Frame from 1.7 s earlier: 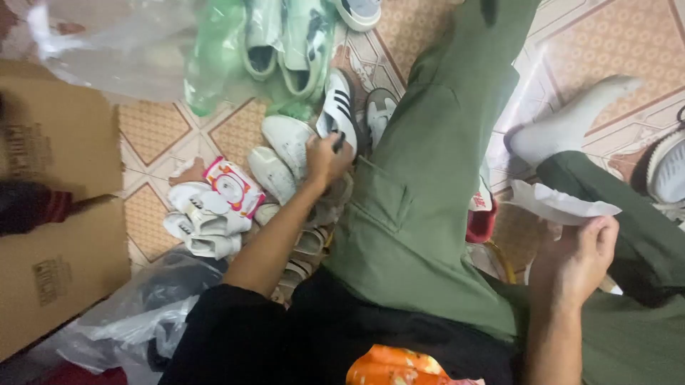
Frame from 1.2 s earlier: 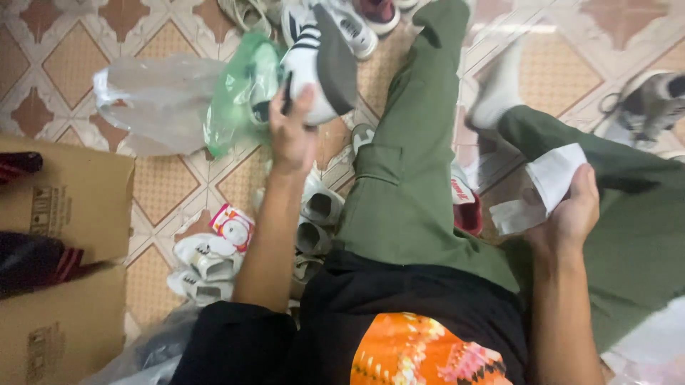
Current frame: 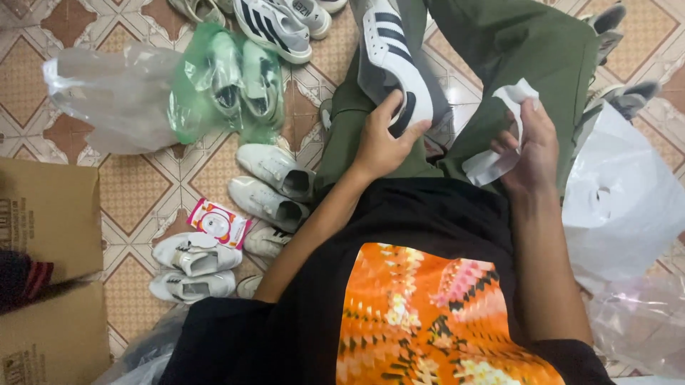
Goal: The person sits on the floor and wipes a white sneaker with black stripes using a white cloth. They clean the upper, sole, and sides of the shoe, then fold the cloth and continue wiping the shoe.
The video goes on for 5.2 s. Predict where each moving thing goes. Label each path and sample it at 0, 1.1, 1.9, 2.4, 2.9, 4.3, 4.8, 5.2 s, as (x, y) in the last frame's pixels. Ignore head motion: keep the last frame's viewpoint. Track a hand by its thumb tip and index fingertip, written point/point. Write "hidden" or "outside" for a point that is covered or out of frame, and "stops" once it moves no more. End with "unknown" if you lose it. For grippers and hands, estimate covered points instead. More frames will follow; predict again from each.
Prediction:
white sneaker with black stripes: (392, 59) (416, 71) (412, 78) (409, 73) (407, 70) (443, 44) (473, 48) (427, 53)
white wiping cloth: (505, 130) (432, 67) (424, 128) (431, 122) (409, 65) (460, 77) (489, 93) (447, 104)
left hand: (428, 119)/(410, 115) (433, 132)/(414, 126) (405, 110)/(415, 116) (404, 108)/(415, 100) (393, 97)/(401, 91) (417, 69)/(440, 53) (400, 60)/(470, 33) (324, 70)/(404, 41)
right hand: (528, 99)/(514, 93) (446, 77)/(420, 70) (432, 156)/(410, 139) (449, 145)/(428, 120) (429, 81)/(406, 64) (485, 96)/(462, 67) (504, 119)/(491, 89) (465, 136)/(445, 109)

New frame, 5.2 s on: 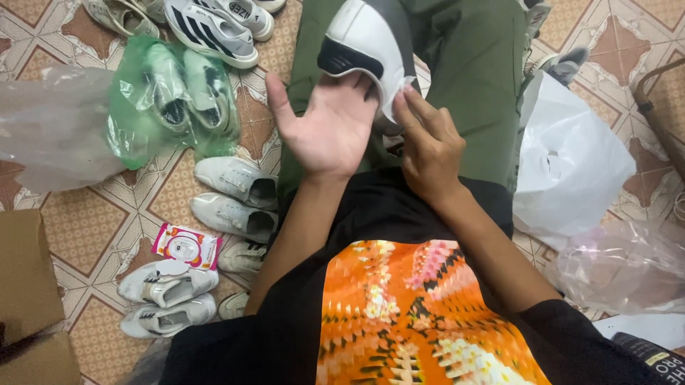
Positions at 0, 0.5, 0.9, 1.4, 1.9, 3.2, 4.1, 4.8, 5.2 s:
white sneaker with black stripes: (369, 45) (383, 53) (359, 62) (385, 66) (377, 73) (335, 67) (331, 49) (344, 64) (330, 59)
white wiping cloth: (398, 94) (372, 46) (387, 94) (402, 125) (410, 127) (385, 106) (347, 50) (389, 114) (388, 100)
left hand: (268, 74)/(344, 35) (301, 85)/(379, 71) (267, 78)/(337, 48) (272, 57)/(343, 41) (242, 48)/(316, 18) (227, 72)/(272, 50) (292, 76)/(338, 62) (277, 79)/(313, 65) (254, 73)/(289, 53)
right hand: (421, 123)/(397, 99) (389, 81)/(360, 48) (420, 137)/(387, 97) (433, 145)/(403, 121) (443, 160)/(409, 128) (405, 117)/(388, 103) (366, 74)/(357, 49) (401, 128)/(389, 117) (409, 113)/(392, 97)

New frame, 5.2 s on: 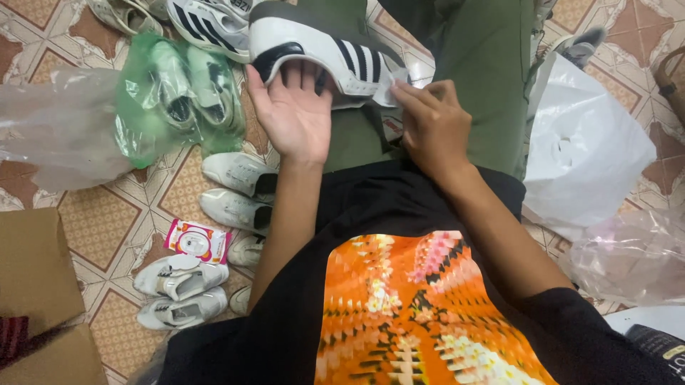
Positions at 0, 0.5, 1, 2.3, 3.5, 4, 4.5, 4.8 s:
white sneaker with black stripes: (326, 51) (347, 37) (377, 71) (354, 108) (351, 101) stops
white wiping cloth: (389, 91) (434, 117) (480, 104) (379, 56) (398, 52) (409, 35) (381, 50) (368, 62)
left hand: (249, 70)/(285, 47) (314, 51)/(356, 47) (400, 132)/(388, 140) (308, 101)/(315, 121) (308, 97)/(315, 117) stops
right hand: (411, 103)/(392, 88) (458, 117)/(454, 96) (497, 96)/(500, 66) (404, 65)/(378, 59) (438, 60)/(407, 45) (436, 33)/(414, 22) (403, 69)/(379, 55) (385, 88)/(367, 71)

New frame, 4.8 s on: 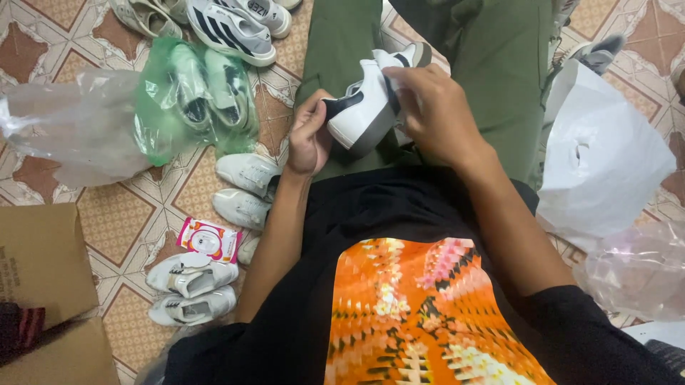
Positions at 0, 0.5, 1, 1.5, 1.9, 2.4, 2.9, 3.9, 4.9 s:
white sneaker with black stripes: (371, 102) (378, 96) (383, 73) (432, 38) (438, 18) (392, 25) (402, 40) (396, 59) (333, 67)
white wiping cloth: (387, 64) (373, 90) (343, 98) (443, 22) (449, 18) (439, 56) (438, 67) (472, 110) (427, 83)
left hand: (322, 100)/(333, 116) (320, 97)/(336, 109) (324, 87)/(350, 79) (433, 56)/(432, 32) (426, 49)/(442, 11) (344, 48)/(361, 16) (328, 55)/(378, 49) (442, 116)/(434, 109) (413, 100)/(414, 87)
right hand: (403, 90)/(386, 73) (394, 120)/(373, 105) (386, 114)/(345, 107) (469, 60)/(441, 48) (458, 63)/(444, 38) (434, 87)/(419, 67) (428, 83)/(433, 57) (482, 93)/(484, 91) (442, 75)/(431, 74)

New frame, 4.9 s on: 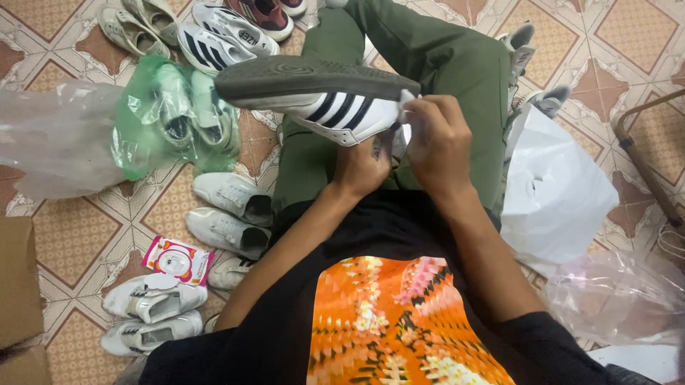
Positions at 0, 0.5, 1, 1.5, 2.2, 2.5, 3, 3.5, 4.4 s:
white sneaker with black stripes: (321, 96) (342, 104) (335, 101) (337, 103) (345, 104) (356, 106) (391, 116) (382, 133) (350, 146)
white wiping cloth: (405, 115) (434, 108) (422, 97) (435, 90) (437, 94) (423, 86) (419, 93) (431, 104) (423, 103)
left hand: (392, 130)/(393, 118) (413, 131)/(401, 126) (402, 140)/(400, 131) (408, 143)/(404, 133) (405, 141)/(397, 124) (403, 149)/(400, 125) (397, 167)/(399, 131) (332, 187)/(363, 119) (277, 171)/(314, 121)
right hand: (417, 110)/(408, 108) (440, 112)/(434, 108) (437, 101)/(427, 97) (442, 97)/(439, 96) (434, 97)/(432, 97) (408, 105)/(414, 102) (402, 112)/(420, 103) (435, 103)/(432, 99) (426, 98)/(422, 96)

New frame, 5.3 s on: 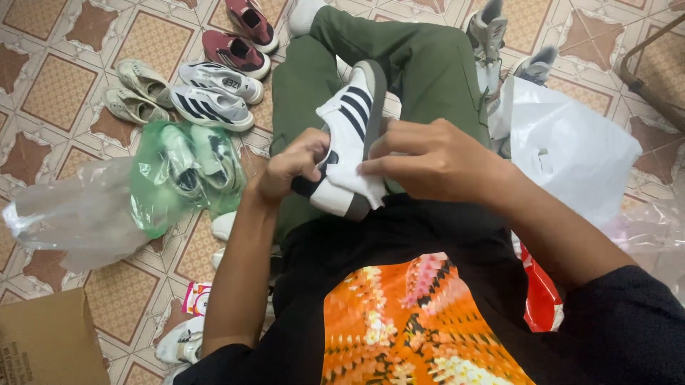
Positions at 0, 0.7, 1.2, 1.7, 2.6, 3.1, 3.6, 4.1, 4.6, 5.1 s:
white sneaker with black stripes: (348, 139) (360, 187) (364, 182) (359, 72) (403, 117) (391, 57) stops
white wiping cloth: (359, 180) (413, 108) (385, 55) (392, 46) (401, 34) (392, 14) (360, 30) (349, 55) (352, 62) (357, 70)
left hand: (314, 172)/(329, 160) (311, 263)/(309, 249) (298, 265)/(307, 255) (353, 99)/(348, 107) (416, 131)/(410, 128) (362, 43)/(366, 41) (355, 41)/(357, 42) (320, 39)/(326, 40) (305, 51)/(310, 49) (313, 67)/(317, 65)
right hand: (387, 157)/(364, 170) (416, 95)/(410, 106) (404, 43)/(399, 41) unknown

